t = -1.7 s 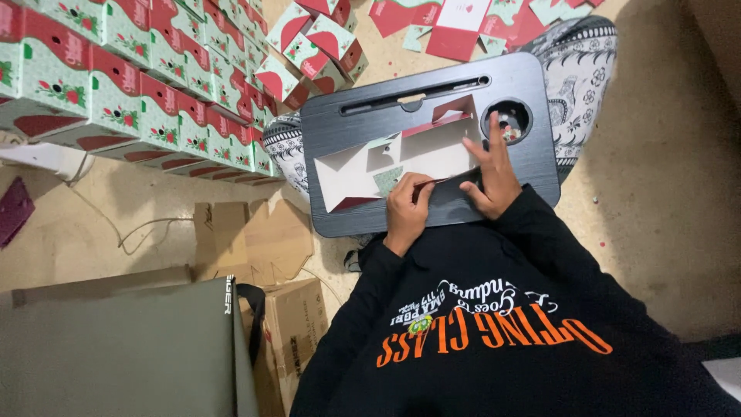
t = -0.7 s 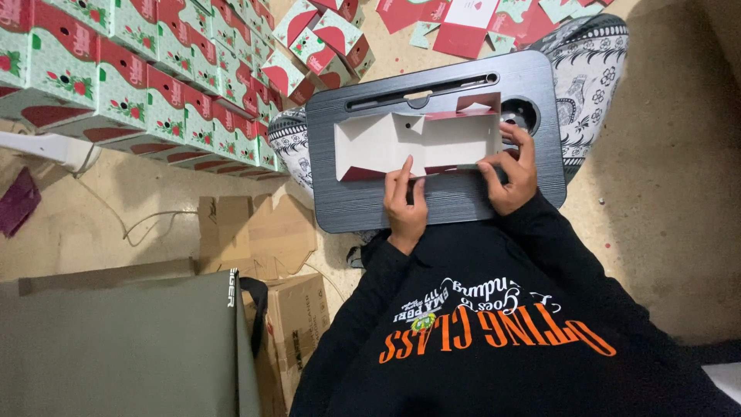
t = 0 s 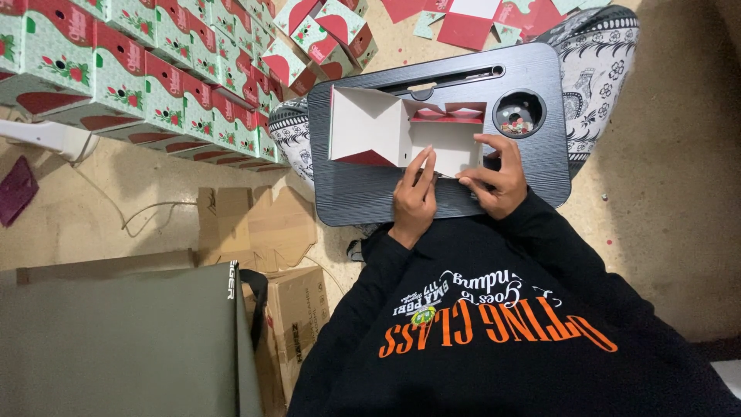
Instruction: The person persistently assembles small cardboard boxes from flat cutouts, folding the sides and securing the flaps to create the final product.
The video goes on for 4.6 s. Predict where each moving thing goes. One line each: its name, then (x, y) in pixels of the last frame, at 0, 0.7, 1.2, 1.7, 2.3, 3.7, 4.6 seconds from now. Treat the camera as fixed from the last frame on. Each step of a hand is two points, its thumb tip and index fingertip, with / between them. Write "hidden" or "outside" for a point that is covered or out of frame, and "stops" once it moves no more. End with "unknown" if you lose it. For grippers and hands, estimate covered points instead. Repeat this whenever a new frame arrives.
red and mint floral cardboard box: (412, 134) (417, 122) (435, 93) (449, 113) (457, 128) (473, 163) (460, 114)
left hand: (429, 174)/(434, 152) (434, 181)/(437, 169) (421, 139)/(421, 126) (439, 167)/(443, 156) (447, 188)/(450, 170) (432, 187)/(421, 173) (456, 195)/(461, 170)
right hand: (461, 177)/(460, 175) (488, 162)/(507, 114) (449, 196)/(438, 176) (457, 175)/(451, 161) (459, 169)/(461, 156) (469, 179)/(464, 178) (465, 161)/(464, 163)

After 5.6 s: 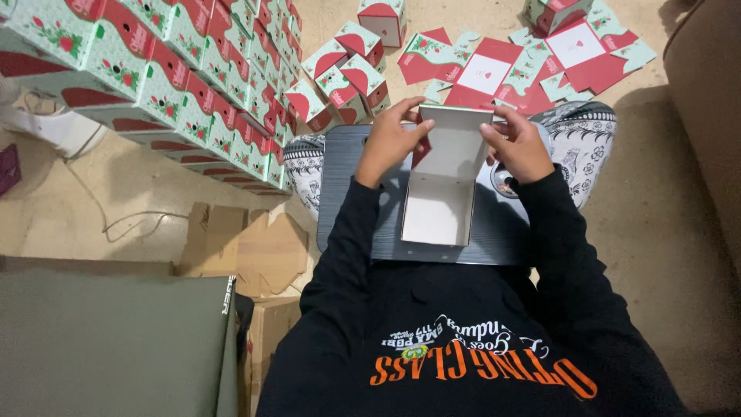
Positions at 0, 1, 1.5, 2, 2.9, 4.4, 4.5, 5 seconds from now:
red and mint floral cardboard box: (445, 176) (446, 152) (446, 151) (445, 151) (445, 150) (329, 52) (323, 44) (306, 30)
left hand: (427, 123)/(423, 99) (413, 148)/(425, 124) (414, 156)/(428, 134) (425, 176)/(428, 163) (425, 185)/(428, 176) (353, 49)/(285, 26) (360, 51)/(290, 25) (412, 80)/(405, 71)
right hand: (482, 129)/(487, 109) (477, 141)/(475, 126) (474, 149)/(472, 136) (475, 179)/(468, 162) (472, 180)/(472, 173) (488, 137)/(467, 137) (483, 119)/(462, 122) (444, 60)/(460, 31)

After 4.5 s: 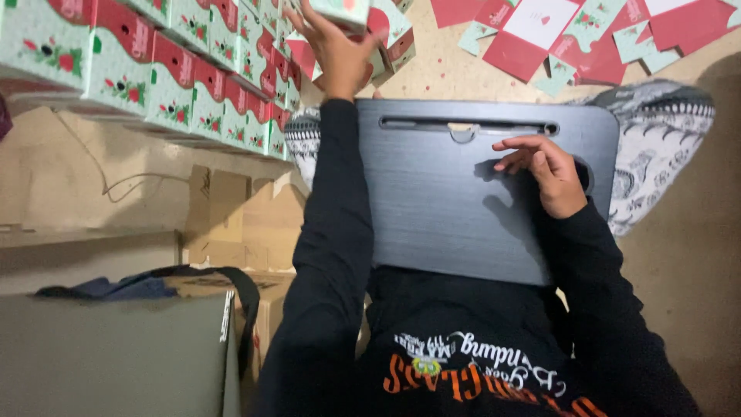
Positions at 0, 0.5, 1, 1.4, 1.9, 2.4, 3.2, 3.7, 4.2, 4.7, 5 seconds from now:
red and mint floral cardboard box: (340, 10) (324, 7) stops
flat red and mint box cutout: (538, 22) (538, 22) (523, 39) (526, 48) (531, 43) outside (458, 88) (481, 150) (443, 170) (448, 183) (455, 188)
left hand: (386, 31)/outside (447, 74)/(438, 57) (439, 77)/(429, 69) (439, 81)/(431, 70) (442, 85)/(435, 75) (443, 85)/(435, 73) (437, 99)/(411, 68) (413, 180)/(408, 139) (475, 259)/(473, 210) (426, 275)/(455, 224) (421, 277)/(456, 226)
right hand: (535, 153)/(505, 145) (487, 43)/(511, 5) (491, 83)/(497, 20) (492, 82)/(497, 37) (513, 58)/(509, 49) outside (526, 139)/(563, 95) (569, 180)/(571, 157) (488, 270)/(487, 228) (565, 212)/(571, 198) (569, 220)/(584, 213)

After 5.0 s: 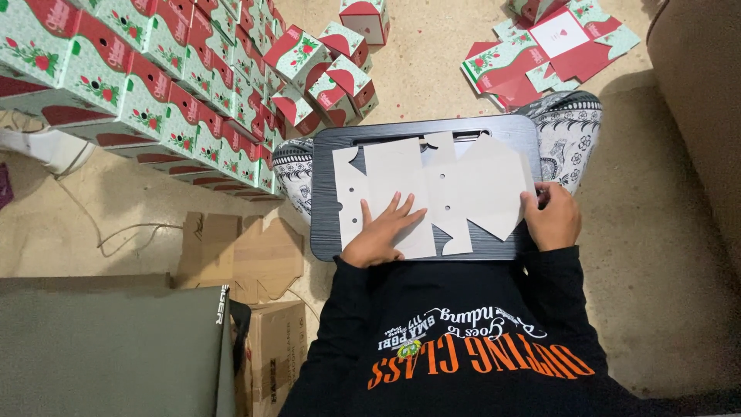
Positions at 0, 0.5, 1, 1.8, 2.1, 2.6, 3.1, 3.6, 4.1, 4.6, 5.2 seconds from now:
flat red and mint box cutout: (428, 195) (420, 194) (416, 194) (413, 194) (413, 195) (403, 197) (401, 199) (402, 199) (393, 195) (401, 219) (414, 230)
left hand: (400, 262)/(423, 210) (428, 235)/(419, 189) (444, 221)/(423, 184) (442, 215)/(409, 177) (436, 209)/(400, 173) (376, 205)/(350, 175) (426, 217)/(418, 190) (428, 218)/(420, 189) (392, 211)/(367, 176) (403, 249)/(389, 181) (399, 207)/(393, 192)
right hand: (524, 196)/(536, 188) (480, 201)/(480, 207) (454, 236)/(450, 207) (453, 204)/(462, 173) (459, 218)/(473, 182) (431, 227)/(428, 194) (432, 252)/(425, 219) (442, 214)/(431, 190) (437, 246)/(434, 202) (445, 248)/(431, 221) (437, 185)/(442, 179)

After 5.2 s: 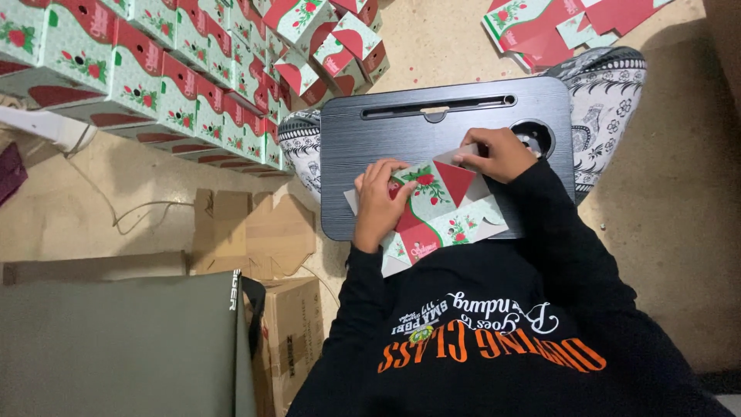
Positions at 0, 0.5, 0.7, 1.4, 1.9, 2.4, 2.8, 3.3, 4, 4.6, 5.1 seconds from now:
flat red and mint box cutout: (431, 208) (447, 157) (435, 163) (403, 176) (401, 175) (399, 175) (403, 173) (466, 134) (453, 140) (447, 139) (445, 143)
left hand: (415, 185)/(408, 169) (364, 189)/(380, 197) (344, 186)/(362, 193) (452, 195)/(443, 160) (455, 199)/(442, 161) (455, 196)/(437, 159) (460, 198)/(440, 157) (462, 220)/(496, 191) (456, 193)/(459, 165) (467, 200)/(470, 181) (464, 194)/(446, 160)
right hand: (456, 159)/(462, 152) (555, 135)/(570, 147) (528, 174)/(537, 179) (455, 250)/(447, 221) (468, 181)/(459, 164) (469, 189)/(460, 169) (463, 239)/(456, 211) (478, 228)/(482, 191) (491, 205)/(486, 196) (481, 199)/(475, 192) (480, 218)/(472, 215)

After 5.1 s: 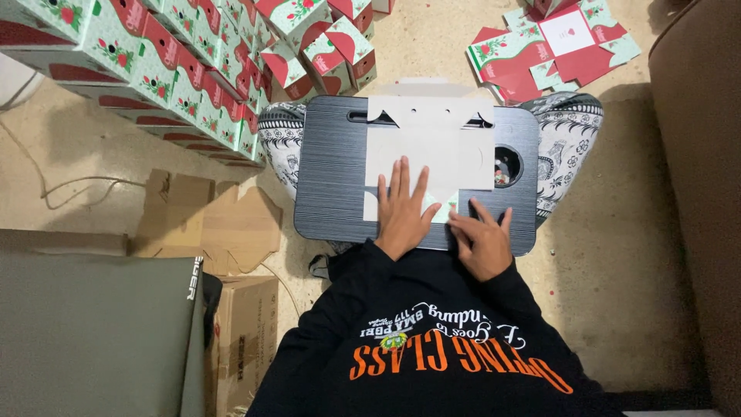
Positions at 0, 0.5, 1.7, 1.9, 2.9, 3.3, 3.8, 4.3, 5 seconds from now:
flat red and mint box cutout: (428, 153) (438, 157) (446, 158) (446, 156) (425, 154) (426, 155) (428, 157) (410, 173) (409, 174)
left hand: (441, 204)/(428, 170) (436, 217)/(425, 174) (424, 231)/(438, 191) (421, 226)/(435, 188) (433, 217)/(429, 175) (439, 221)/(438, 181) (447, 227)/(448, 187) (442, 230)/(448, 186) (452, 228)/(445, 188)
right hand: (453, 229)/(446, 225) (497, 211)/(491, 214) (451, 227)/(465, 181) (425, 240)/(451, 178) (457, 250)/(459, 213) (435, 226)/(438, 189) (454, 208)/(458, 177) (441, 237)/(437, 206) (474, 240)/(485, 205)

